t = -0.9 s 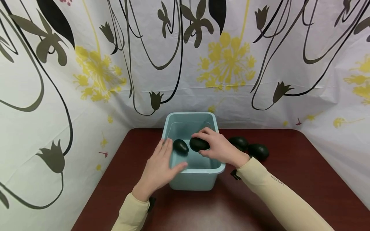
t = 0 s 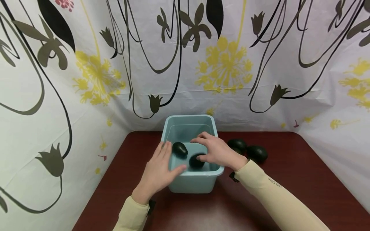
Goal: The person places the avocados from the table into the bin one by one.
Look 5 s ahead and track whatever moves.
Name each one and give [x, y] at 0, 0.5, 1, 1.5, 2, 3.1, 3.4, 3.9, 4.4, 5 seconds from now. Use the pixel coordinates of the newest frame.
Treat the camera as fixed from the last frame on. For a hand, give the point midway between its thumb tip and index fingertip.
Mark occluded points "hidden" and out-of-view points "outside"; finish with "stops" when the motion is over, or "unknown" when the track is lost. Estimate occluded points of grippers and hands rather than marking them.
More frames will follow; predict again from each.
dark green avocado: [197, 161] [205, 158] stops
dark green avocado: hidden hidden hidden hidden hidden [226, 157] [226, 158] [226, 158] [227, 160] [230, 164]
right hand: [197, 151] [197, 149] [199, 144] [212, 136] [224, 133] [224, 153] [221, 156] [221, 156] [222, 161] [229, 166]

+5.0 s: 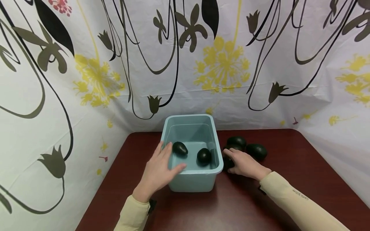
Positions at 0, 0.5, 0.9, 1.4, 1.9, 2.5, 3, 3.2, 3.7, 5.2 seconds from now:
dark green avocado: [229, 162] [229, 164] [232, 160] [234, 155] [235, 152] [237, 150] [237, 148] [237, 146] [235, 143] [224, 143]
right hand: [228, 164] [228, 164] [231, 159] [234, 155] [234, 151] [236, 149] [237, 146] [237, 145] [237, 142] [226, 143]

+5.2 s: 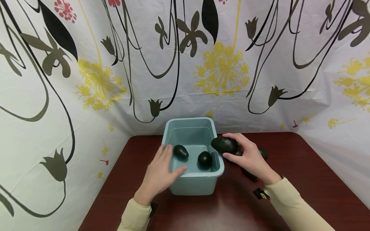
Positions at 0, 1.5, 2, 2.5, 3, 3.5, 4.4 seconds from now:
dark green avocado: [225, 146] [213, 147] [212, 148] [209, 150] [207, 149] [204, 150] [201, 155]
right hand: [227, 145] [215, 147] [213, 148] [210, 150] [206, 150] [203, 151] [201, 157]

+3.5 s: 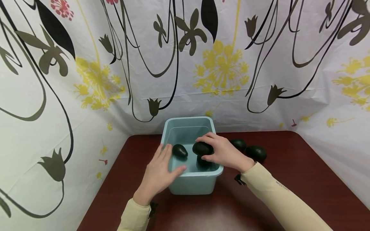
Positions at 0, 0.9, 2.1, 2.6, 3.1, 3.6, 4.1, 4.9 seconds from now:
dark green avocado: [203, 149] [201, 154] [203, 157] stops
right hand: [203, 151] [200, 156] [199, 149] [205, 148] [215, 147] [220, 149] [227, 150] [239, 157]

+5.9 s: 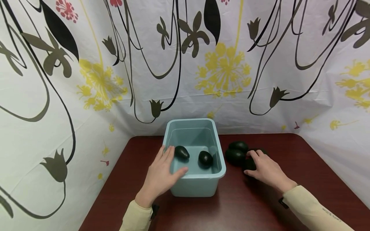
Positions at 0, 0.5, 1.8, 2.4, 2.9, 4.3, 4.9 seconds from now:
dark green avocado: [251, 169] [249, 170] [249, 169] [249, 167] [249, 162] [244, 152] [240, 146]
right hand: [249, 164] [250, 167] [250, 167] [249, 165] [246, 161] [243, 150] [239, 143]

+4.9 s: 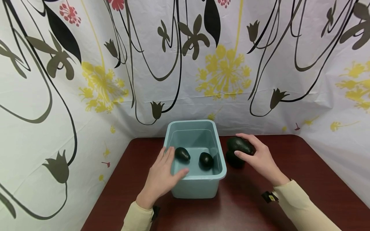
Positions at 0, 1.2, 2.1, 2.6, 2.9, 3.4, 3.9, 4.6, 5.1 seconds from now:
dark green avocado: [241, 147] [222, 137] [214, 134] [208, 136] [207, 138] [206, 139] [199, 148] stops
right hand: [240, 144] [223, 135] [212, 134] [206, 137] [206, 140] [205, 141] [206, 140] [212, 136] [226, 136]

